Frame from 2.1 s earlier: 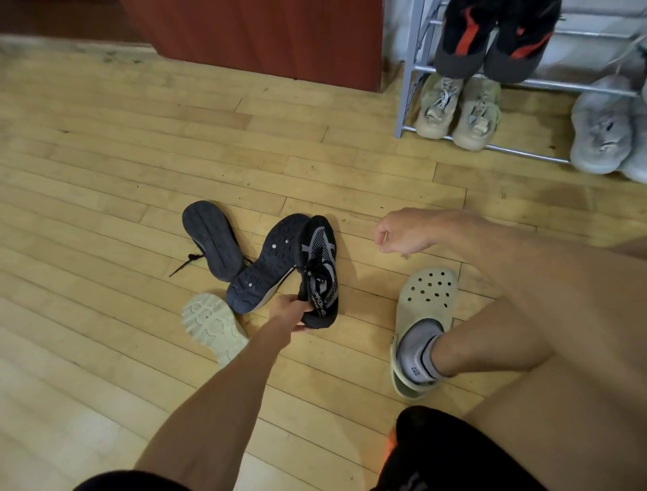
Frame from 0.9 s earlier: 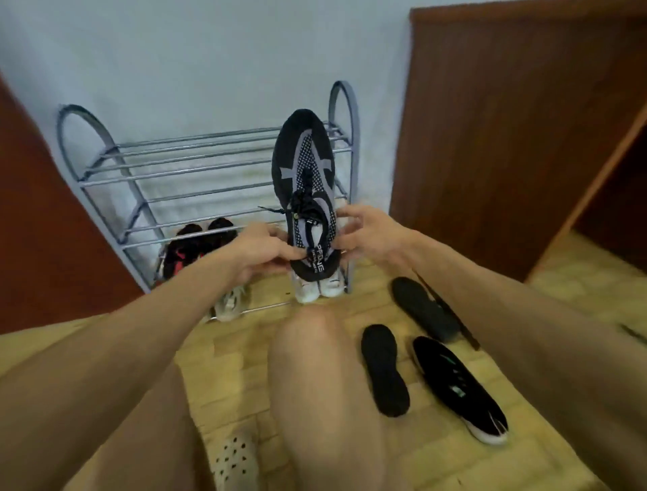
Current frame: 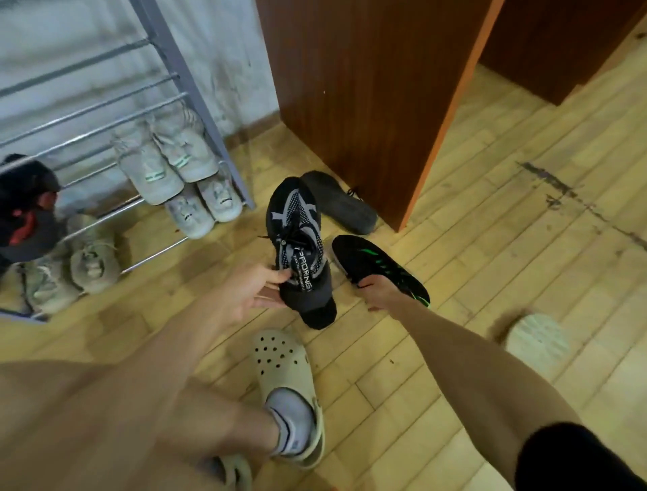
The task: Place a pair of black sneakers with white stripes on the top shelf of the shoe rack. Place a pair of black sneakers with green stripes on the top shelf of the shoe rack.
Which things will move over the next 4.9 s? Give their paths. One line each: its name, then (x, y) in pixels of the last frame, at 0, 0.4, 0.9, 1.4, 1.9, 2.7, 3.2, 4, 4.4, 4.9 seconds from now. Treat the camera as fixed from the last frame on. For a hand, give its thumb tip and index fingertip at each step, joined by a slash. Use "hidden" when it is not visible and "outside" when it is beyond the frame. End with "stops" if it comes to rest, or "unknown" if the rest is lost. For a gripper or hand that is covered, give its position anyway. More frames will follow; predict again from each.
black sneaker with white stripes: (299, 243) (261, 247) (263, 254) (259, 265) (259, 273) (109, 174) (62, 113) (73, 86) (68, 89) (68, 89)
black sneaker with white stripes: (319, 315) (310, 288) (320, 288) (318, 288) (317, 296) (180, 156) (102, 75) (131, 75) stops
left hand: (294, 277)/(293, 276) (269, 269)/(260, 267) (267, 282)/(257, 279) (256, 290)/(248, 289) (248, 299)/(241, 299) (77, 225)/(67, 229) (19, 125)/(9, 130) (49, 101)/(57, 98) (269, 189)/(275, 190) (309, 272)/(317, 267)
right hand: (353, 291)/(359, 285) (317, 310)/(326, 292) (348, 324)/(339, 307) (341, 307)/(353, 280) (340, 317)/(348, 296) (222, 204)/(221, 174) (114, 96)/(119, 90) (155, 98)/(156, 87) (329, 182)/(328, 182) (387, 306)/(389, 269)

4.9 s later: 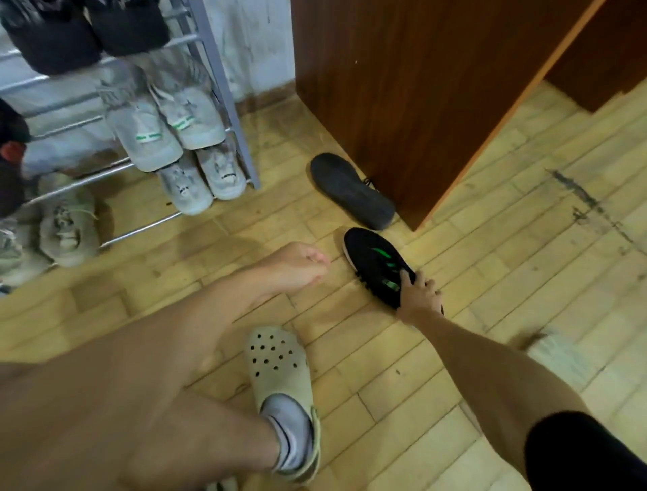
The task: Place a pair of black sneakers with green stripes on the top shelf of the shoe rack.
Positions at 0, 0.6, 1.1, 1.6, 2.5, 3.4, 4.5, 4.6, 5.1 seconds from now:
black sneaker with green stripes: (384, 269) (378, 294) (262, 200) hidden outside outside outside outside outside
left hand: (326, 272)/(335, 266) (308, 295)/(318, 295) (140, 212)/(160, 205) unknown
right hand: (399, 312)/(404, 271) (376, 326)/(391, 316) (280, 245)/(288, 210) unknown

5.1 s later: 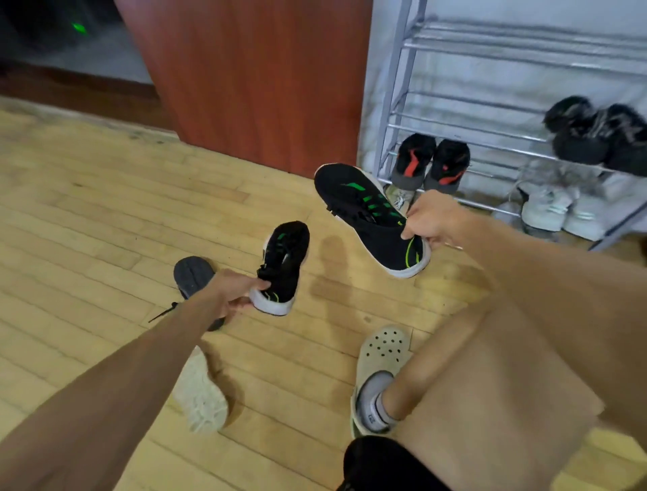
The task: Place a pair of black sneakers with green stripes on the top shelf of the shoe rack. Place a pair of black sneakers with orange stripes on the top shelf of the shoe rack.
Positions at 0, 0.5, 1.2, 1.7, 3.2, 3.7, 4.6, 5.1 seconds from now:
black sneaker with green stripes: (371, 219) (512, 160) (489, 121) (472, 123) hidden hidden hidden hidden
black sneaker with green stripes: (281, 267) (425, 147) (450, 99) (445, 99) hidden hidden hidden hidden
black sneaker with orange stripes: (196, 283) hidden hidden hidden (198, 290) (223, 296) (250, 296) (248, 306)
left hand: (271, 287)/(263, 291) (408, 169)/(393, 172) (435, 109)/(422, 114) (422, 110)/(424, 112) (200, 303)/(189, 311) (225, 317)/(223, 322) (246, 328)/(248, 314) (227, 319)/(216, 311)
right hand: (403, 237)/(413, 236) (544, 186)/(549, 189) (499, 125)/(505, 130) (483, 121)/(485, 133) (262, 293)/(265, 295) (292, 281)/(289, 281) (319, 290)/(314, 295) (326, 301)/(321, 308)

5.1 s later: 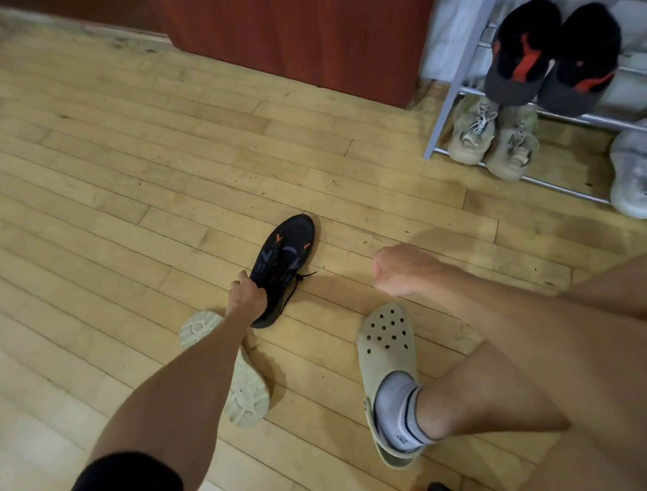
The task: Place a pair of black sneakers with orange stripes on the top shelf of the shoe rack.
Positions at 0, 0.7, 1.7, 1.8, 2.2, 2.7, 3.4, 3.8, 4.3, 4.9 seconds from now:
black sneaker with orange stripes: (281, 268) (333, 204) outside outside outside outside outside outside hidden hidden
left hand: (258, 290)/(244, 278) (328, 243)/(316, 229) outside outside outside outside outside outside unknown
right hand: (392, 279)/(386, 289) (425, 224)/(432, 232) unknown

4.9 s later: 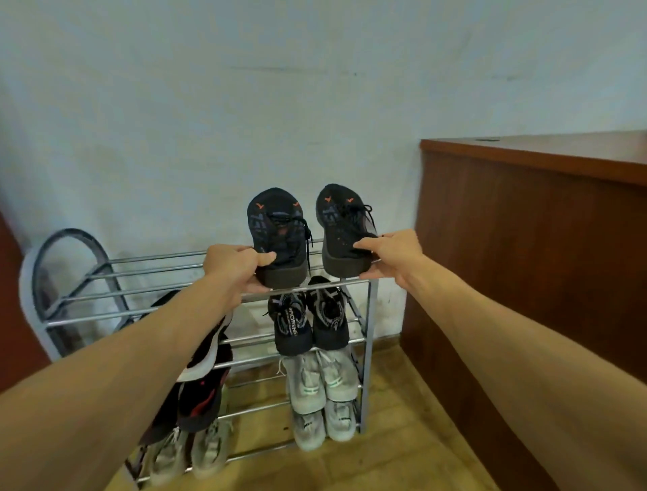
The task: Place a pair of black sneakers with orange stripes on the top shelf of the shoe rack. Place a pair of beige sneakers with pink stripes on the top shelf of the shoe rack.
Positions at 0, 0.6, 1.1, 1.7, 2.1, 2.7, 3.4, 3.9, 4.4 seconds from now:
black sneaker with orange stripes: (279, 237) (281, 263) stops
black sneaker with orange stripes: (345, 230) (330, 255) stops
beige sneaker with pink stripes: outside outside outside outside outside outside outside outside (149, 406)
left hand: (277, 259)/(267, 256) (272, 276)/(276, 280) (276, 271)/(278, 279) outside/(527, 481) outside outside outside outside outside
right hand: (352, 249)/(362, 248) (348, 257)/(350, 261) (350, 259)/(348, 266) outside/(539, 485) outside outside outside outside (221, 464)/(230, 429)

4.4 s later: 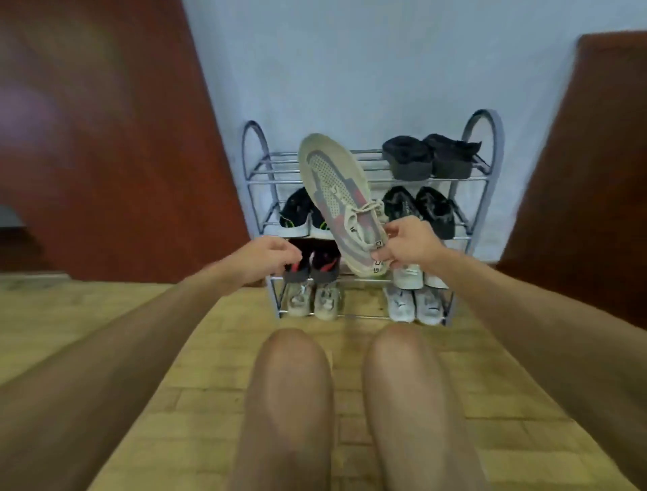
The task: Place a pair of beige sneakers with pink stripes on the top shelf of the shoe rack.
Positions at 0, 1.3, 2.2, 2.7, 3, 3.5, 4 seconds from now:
beige sneaker with pink stripes: (344, 206) outside outside (179, 484) (199, 340) (319, 162) (331, 142)
beige sneaker with pink stripes: hidden outside outside outside (133, 355) (247, 157) (294, 142)
left hand: (303, 254)/(306, 259) outside outside outside (132, 413)/(126, 405) (247, 204)/(239, 199) (292, 157)/(283, 160)
right hand: (372, 262)/(375, 248) outside/(238, 472) (245, 464)/(245, 464) (231, 420)/(230, 414) (247, 325)/(247, 324) (333, 194)/(354, 193) (334, 157)/(343, 163)

